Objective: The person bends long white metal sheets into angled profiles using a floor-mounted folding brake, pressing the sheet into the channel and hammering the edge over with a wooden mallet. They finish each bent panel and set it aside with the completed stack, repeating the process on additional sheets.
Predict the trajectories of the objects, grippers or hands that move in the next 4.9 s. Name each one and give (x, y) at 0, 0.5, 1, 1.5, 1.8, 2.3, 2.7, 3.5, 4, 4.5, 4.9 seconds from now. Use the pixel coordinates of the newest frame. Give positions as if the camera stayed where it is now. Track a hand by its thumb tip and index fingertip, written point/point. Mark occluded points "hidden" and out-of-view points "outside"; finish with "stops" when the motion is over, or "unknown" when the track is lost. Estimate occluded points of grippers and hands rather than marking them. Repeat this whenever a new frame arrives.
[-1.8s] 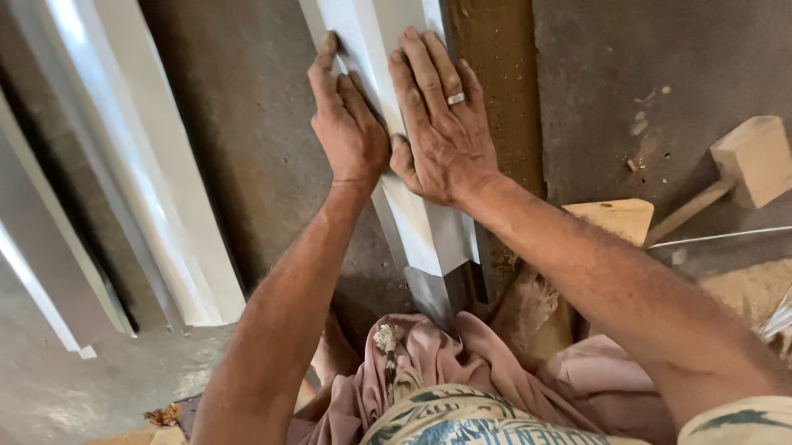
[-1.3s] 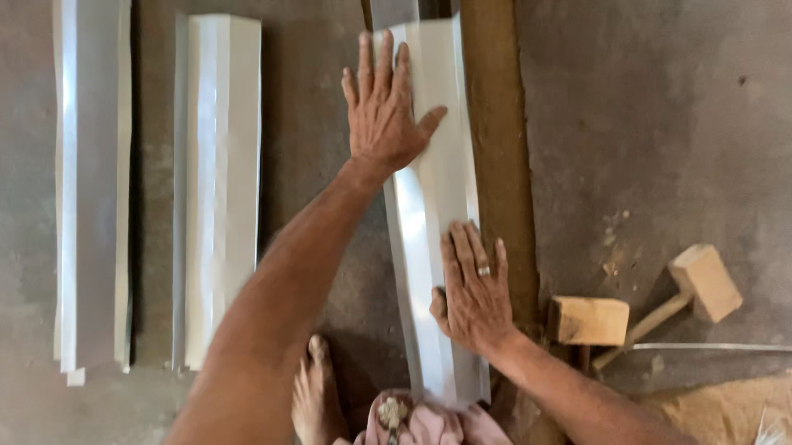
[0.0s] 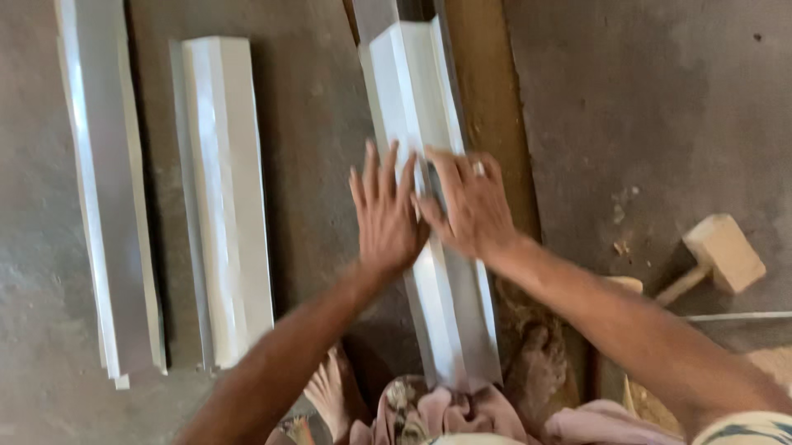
creased white metal sheet: (429, 204) (422, 137) (413, 138) (488, 70) (428, 112) (422, 120) (432, 149) (400, 121) (420, 141) (432, 208) (425, 165)
left hand: (429, 201)/(412, 155) (428, 174)/(408, 128) (384, 142)/(362, 137) (437, 32)/(423, 28) (387, 120)/(349, 107) (397, 175)/(395, 184) (395, 161)/(389, 173) (385, 190)/(390, 197) (395, 190)/(386, 189) (430, 107)/(384, 42) (417, 122)/(389, 65)
right hand: (415, 199)/(426, 154) (407, 177)/(417, 125) (408, 166)/(413, 123) (528, 87)/(559, 35) (446, 138)/(453, 147) (430, 137)/(437, 149) (397, 169)/(418, 114) (415, 192)/(405, 149) (413, 203)/(411, 157) (438, 286)/(435, 244) (374, 140)/(394, 74)

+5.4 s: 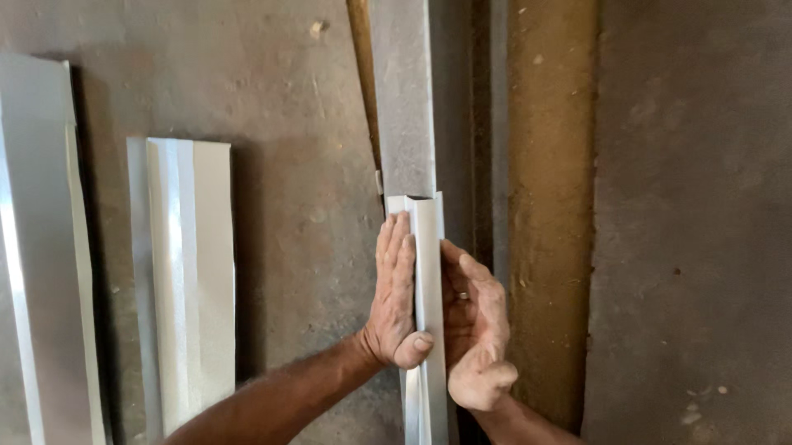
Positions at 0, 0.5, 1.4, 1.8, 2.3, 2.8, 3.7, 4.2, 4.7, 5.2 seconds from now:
creased white metal sheet: (424, 371) (441, 404) outside (54, 259) (53, 335) stops
creased white metal sheet: (186, 303) (186, 303) (186, 303) (186, 303) (215, 310) (185, 340) (439, 295) (452, 333) (447, 384) (445, 360)
left hand: (430, 335)/(406, 230) (429, 306)/(400, 218) (21, 396)/outside (87, 322)/(34, 288) (163, 378)/(160, 363) (120, 406)/(118, 370) (440, 332)/(388, 264) (445, 304)/(400, 262) (438, 330)/(414, 314) (414, 347)/(402, 304)
right hand: (515, 379)/(464, 255) (442, 299)/(470, 262) (355, 380)/(374, 339) (354, 378)/(362, 349) (256, 380)/(268, 357) (244, 385)/(275, 338) (480, 340)/(479, 325) (483, 348)/(509, 317) (416, 403)/(462, 348) (441, 421)/(461, 356)

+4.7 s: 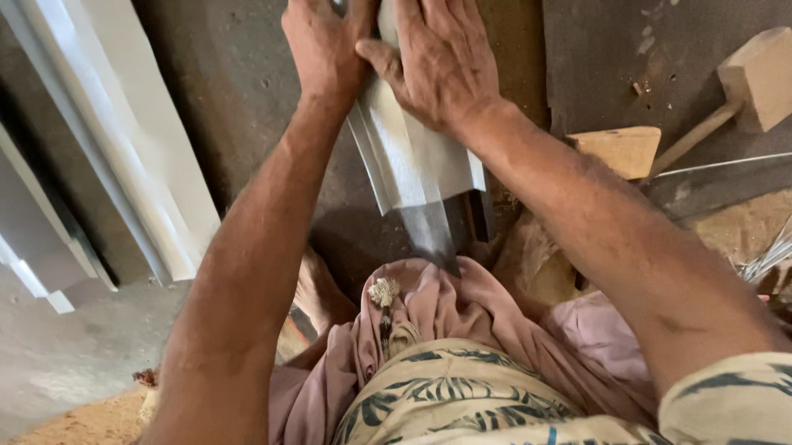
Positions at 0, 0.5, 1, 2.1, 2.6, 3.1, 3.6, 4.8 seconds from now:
creased white metal sheet: (396, 56) outside (387, 36) outside (378, 20) outside (357, 5) outside
left hand: outside outside (345, 38)/outside outside outside (375, 10)/outside outside outside/(330, 3)
right hand: (361, 49)/outside (390, 53)/outside (405, 95)/(399, 2) outside outside (369, 34)/outside (355, 7)/outside outside

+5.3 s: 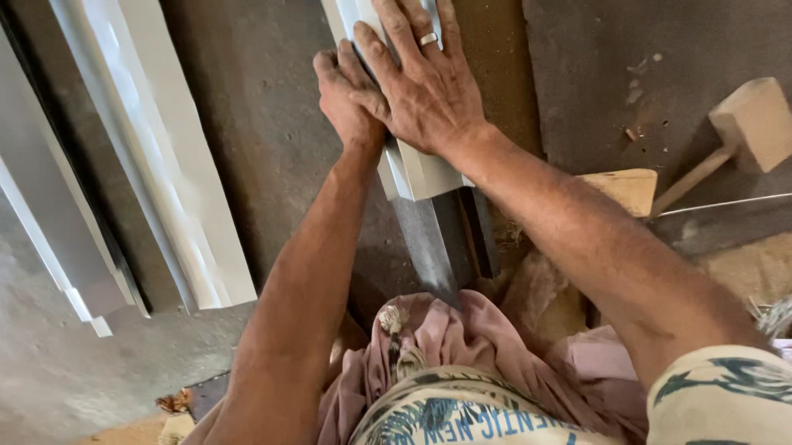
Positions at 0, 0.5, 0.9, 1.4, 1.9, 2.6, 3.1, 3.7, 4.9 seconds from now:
creased white metal sheet: (394, 43) (356, 30) outside (384, 58) (394, 103) (368, 54) (384, 84) (92, 48) (93, 236)
creased white metal sheet: (158, 142) (158, 142) (158, 142) (158, 142) (158, 142) (158, 142) (158, 142) (158, 142) (251, 48)
left hand: (347, 46)/(349, 64) (357, 93)/(360, 97) (337, 89)/(349, 96) (372, 121)/(346, 107) outside (371, 27)/outside outside (276, 103)/(166, 10) (215, 38)/(205, 33)
right hand: (359, 96)/(363, 27) (365, 110)/(360, 58) (383, 102)/(360, 46) (408, 169)/(386, 116) (391, 135)/(398, 55) outside outside outside (317, 83)/(329, 79)

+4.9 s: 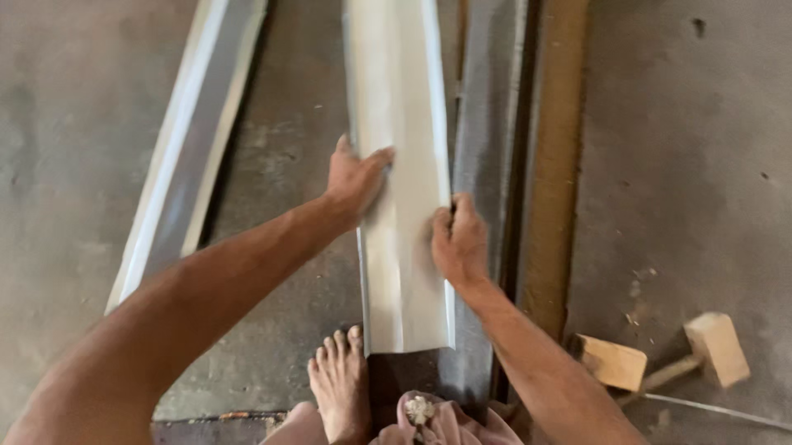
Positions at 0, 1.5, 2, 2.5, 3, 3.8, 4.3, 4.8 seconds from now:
creased white metal sheet: (401, 167) (490, 234) (487, 233) (482, 242) (484, 223) (488, 221) (493, 216) (497, 182)
left hand: (389, 154)/(371, 144) (499, 202)/(460, 175) (501, 208)/(465, 184) (487, 203)/(460, 200) (458, 205)/(445, 186) (467, 200)/(449, 153) (507, 130)/(496, 72) (513, 131)/(502, 77)
right hand: (442, 208)/(446, 209) (523, 215)/(556, 196) (474, 245)/(513, 194) unknown

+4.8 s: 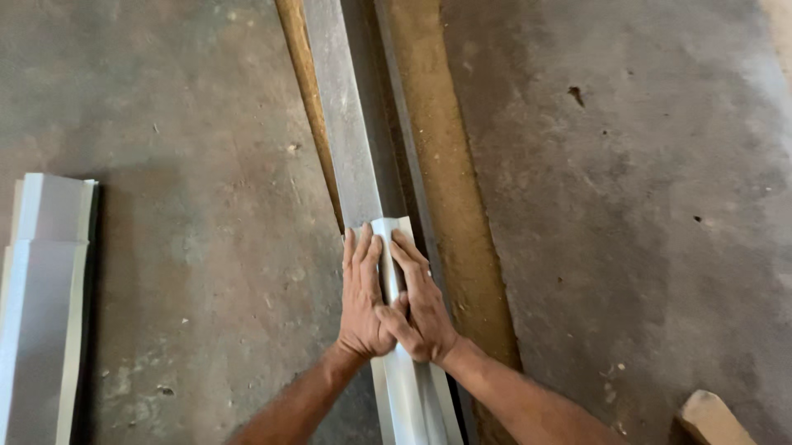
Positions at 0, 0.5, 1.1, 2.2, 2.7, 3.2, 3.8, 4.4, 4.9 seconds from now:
creased white metal sheet: (402, 365) (416, 404) (415, 342) (414, 342) (409, 355) (411, 370) (386, 327) (413, 403) (414, 394)
left hand: (407, 293)/(376, 238) (373, 324)/(357, 315) (398, 359)/(359, 328) (370, 333)/(373, 335) (368, 336)/(366, 329) (373, 348)/(369, 342) (362, 370)/(367, 366) (386, 399)/(352, 360) (413, 311)/(369, 247)
right hand: (383, 309)/(397, 241) (402, 332)/(403, 292) (455, 380)/(454, 380) unknown

